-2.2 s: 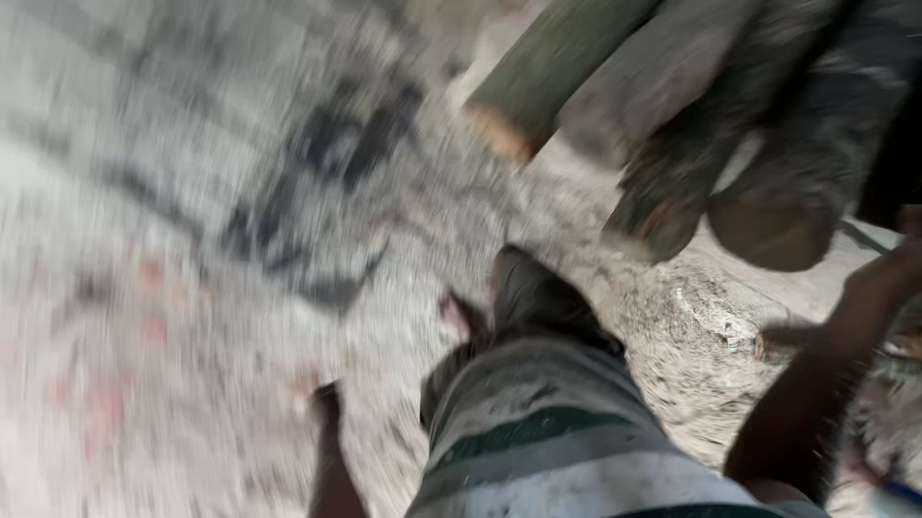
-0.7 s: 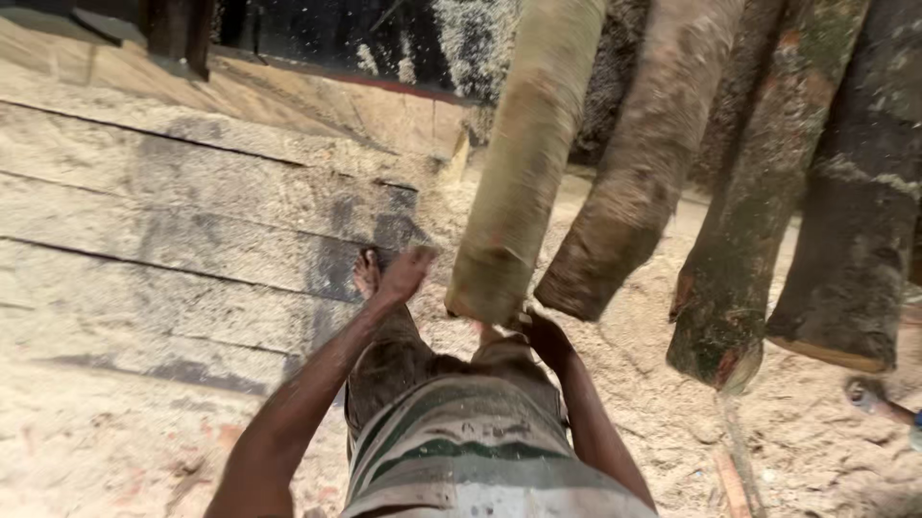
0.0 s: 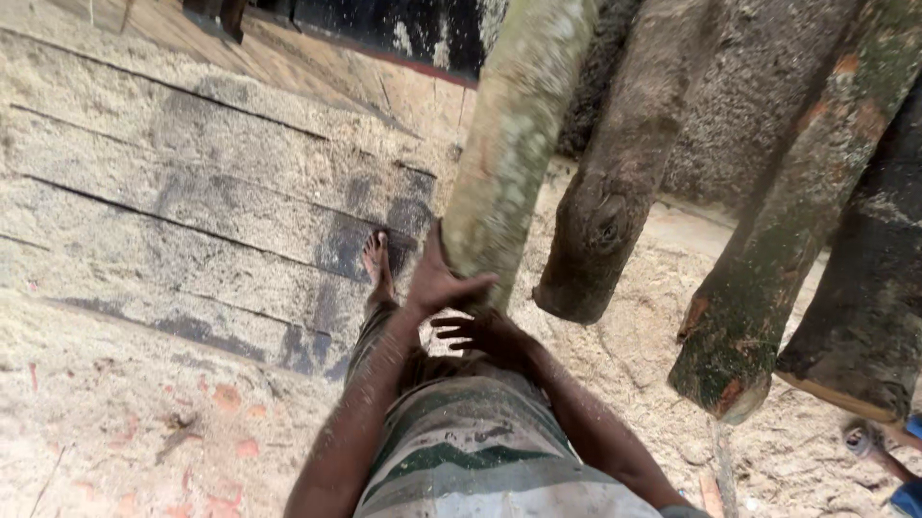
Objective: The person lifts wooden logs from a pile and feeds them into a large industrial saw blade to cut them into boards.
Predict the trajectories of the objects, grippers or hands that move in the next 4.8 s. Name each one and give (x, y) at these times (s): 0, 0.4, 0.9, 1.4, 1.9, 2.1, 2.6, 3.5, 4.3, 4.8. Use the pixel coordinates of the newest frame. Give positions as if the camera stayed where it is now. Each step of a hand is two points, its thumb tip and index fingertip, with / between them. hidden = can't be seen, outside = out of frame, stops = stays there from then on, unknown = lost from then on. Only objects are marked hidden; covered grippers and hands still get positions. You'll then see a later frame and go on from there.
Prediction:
green mossy log: (514, 144) (448, 137) (401, 89) (434, 37) (422, 97) (382, 99) (310, 265) (298, 283) (294, 307) (301, 260)
left hand: (486, 283)/(441, 224) (363, 238)/(361, 224) (316, 218)/(335, 213) (314, 167)/(345, 165) (328, 169)/(368, 185) (278, 182)/(335, 193) (188, 411)/(224, 379) (186, 434)/(228, 416) (188, 451)/(225, 448) (197, 406)/(235, 407)
right hand: (468, 318)/(445, 313) (473, 270)/(438, 268) (381, 214)/(384, 210) (379, 177)/(371, 187) (379, 173)/(358, 170) (351, 201)/(324, 192) (282, 414)/(252, 402) (274, 429)/(253, 417) (265, 465)/(242, 453) (273, 409)/(250, 397)

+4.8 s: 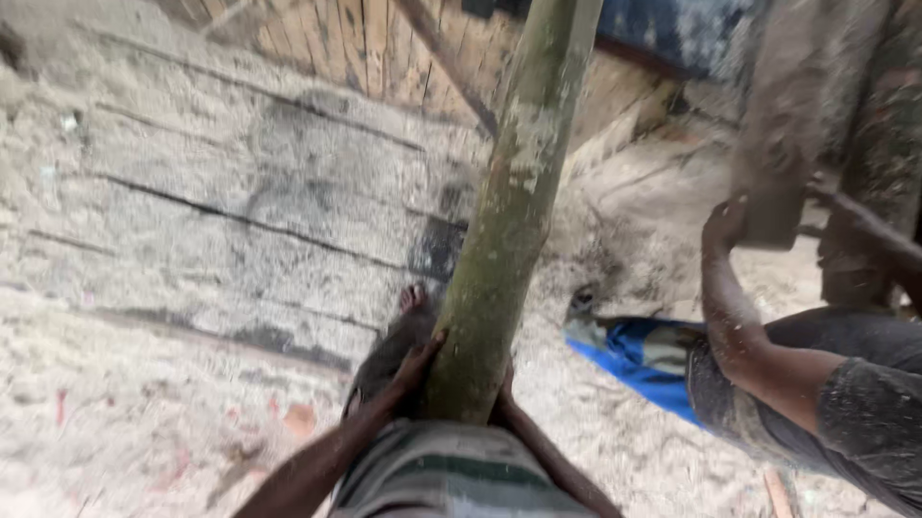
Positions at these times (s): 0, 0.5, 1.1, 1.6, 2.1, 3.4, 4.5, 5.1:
green mossy log: (511, 209) (530, 145) (546, 76) (561, 14) outside outside outside outside
left hand: (440, 341)/(452, 352) (457, 265)/(468, 267) (469, 206)/(482, 225) (496, 133)/(509, 165) (513, 68)/(519, 113) outside outside (530, 68)/(519, 92)
right hand: (507, 344)/(467, 341) (524, 284)/(486, 281) (514, 149)/(576, 138) (537, 81)/(594, 72) (558, 8)/(612, 7) outside outside outside

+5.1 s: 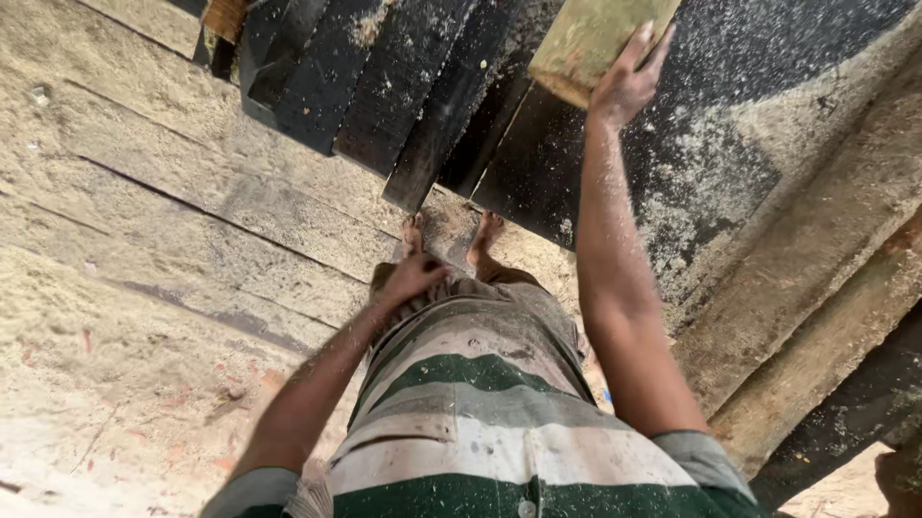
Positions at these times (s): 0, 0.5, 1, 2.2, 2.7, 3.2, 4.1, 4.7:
green mossy log: (602, 40) (600, 28) outside outside outside (521, 276) (389, 449) (410, 401)
left hand: (448, 265)/(441, 271) (362, 280)/(362, 288) (398, 331)/(392, 329) (453, 289)/(440, 280) (409, 330)/(407, 313) (441, 421)/(457, 382) outside outside/(341, 486)
right hand: (648, 34)/(678, 29) outside outside (670, 247)/(676, 238) (592, 338)/(590, 319) (510, 349)/(501, 318) outside/(388, 497) (374, 488)/(421, 447)

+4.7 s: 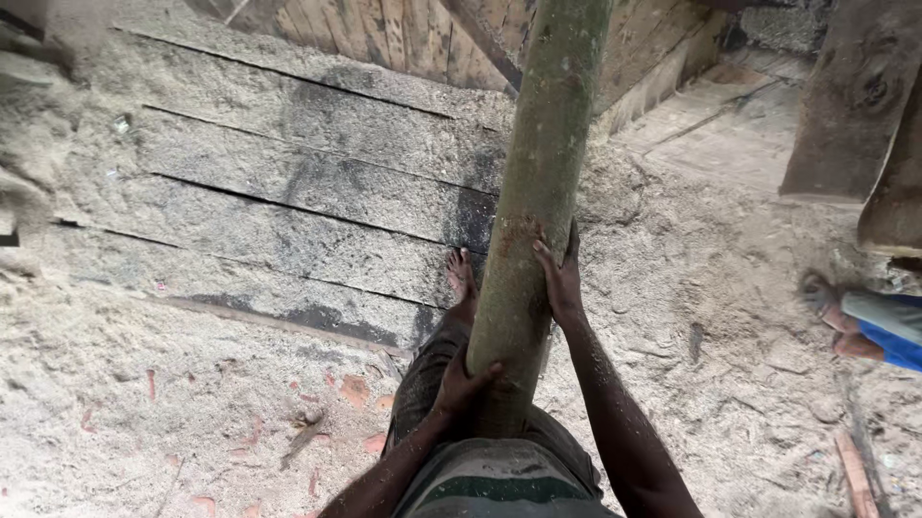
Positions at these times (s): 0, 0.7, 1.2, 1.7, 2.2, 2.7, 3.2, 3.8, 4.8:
green mossy log: (536, 209) (559, 95) (579, 17) outside outside outside outside outside outside
left hand: (497, 365)/(481, 336) (517, 254)/(499, 241) (537, 176)/(501, 168) (554, 102)/(523, 115) outside/(559, 8) outside outside outside outside
right hand: (536, 242)/(572, 216) (562, 125)/(600, 112) (576, 50)/(616, 46) outside outside outside outside outside outside

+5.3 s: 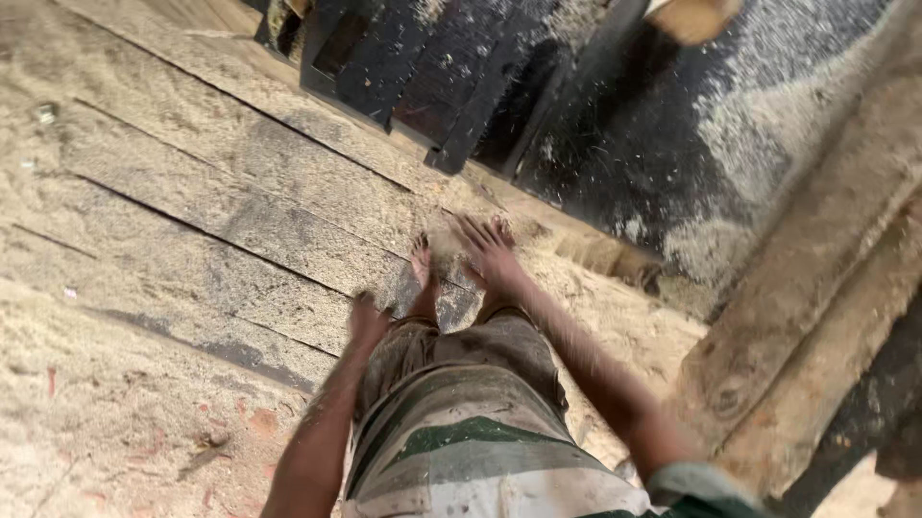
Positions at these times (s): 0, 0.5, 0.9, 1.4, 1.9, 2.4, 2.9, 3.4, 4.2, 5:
green mossy log: (694, 17) (694, 17) (532, 318) (397, 448) (330, 503) (371, 419) (415, 336) (486, 208) (566, 62) (577, 53)
left hand: (398, 304)/(374, 289) (377, 326)/(350, 322) (473, 445)/(474, 419) outside/(317, 508) outside outside/(306, 483) (345, 459)/(344, 418) (411, 340)/(398, 302) (537, 177)/(506, 86) (611, 51)/outside
right hand: (460, 252)/(451, 213) (615, 308)/(609, 297) (529, 379)/(523, 352) outside/(400, 478) outside/(359, 516) (359, 485)/(379, 453) (401, 405)/(421, 379) (467, 285)/(482, 276) (529, 144)/(519, 121) (568, 100)/(586, 68)

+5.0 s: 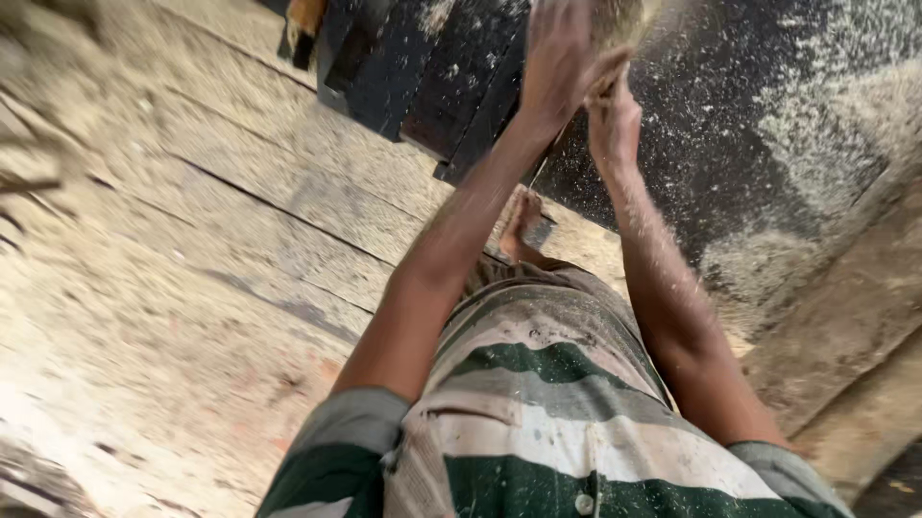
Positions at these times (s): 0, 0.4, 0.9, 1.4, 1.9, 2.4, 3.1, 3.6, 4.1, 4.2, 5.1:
brown knotted log: (843, 309) (843, 309) (843, 309) (843, 309) (806, 368) (786, 368) (652, 290) (607, 233) (609, 259) (616, 270) (612, 318)
left hand: (631, 50)/outside (432, 307)/(430, 293) (385, 327)/(392, 331) (422, 277)/(413, 284) (471, 365)/(465, 351) (516, 392)/(505, 371) (566, 358)/(549, 338) (525, 317)/(513, 299) (542, 341)/(533, 322) (562, 346)/(556, 320) (550, 382)/(587, 391)
right hand: (592, 96)/(615, 58) (610, 63)/(643, 48) (571, 282)/(599, 261) (599, 451)/(588, 448) (754, 504)/(719, 442) (747, 496)/(727, 453) (638, 429)/(622, 396) (599, 329)/(551, 321) (586, 323)/(546, 316) (611, 334)/(571, 325) (630, 424)/(590, 407)

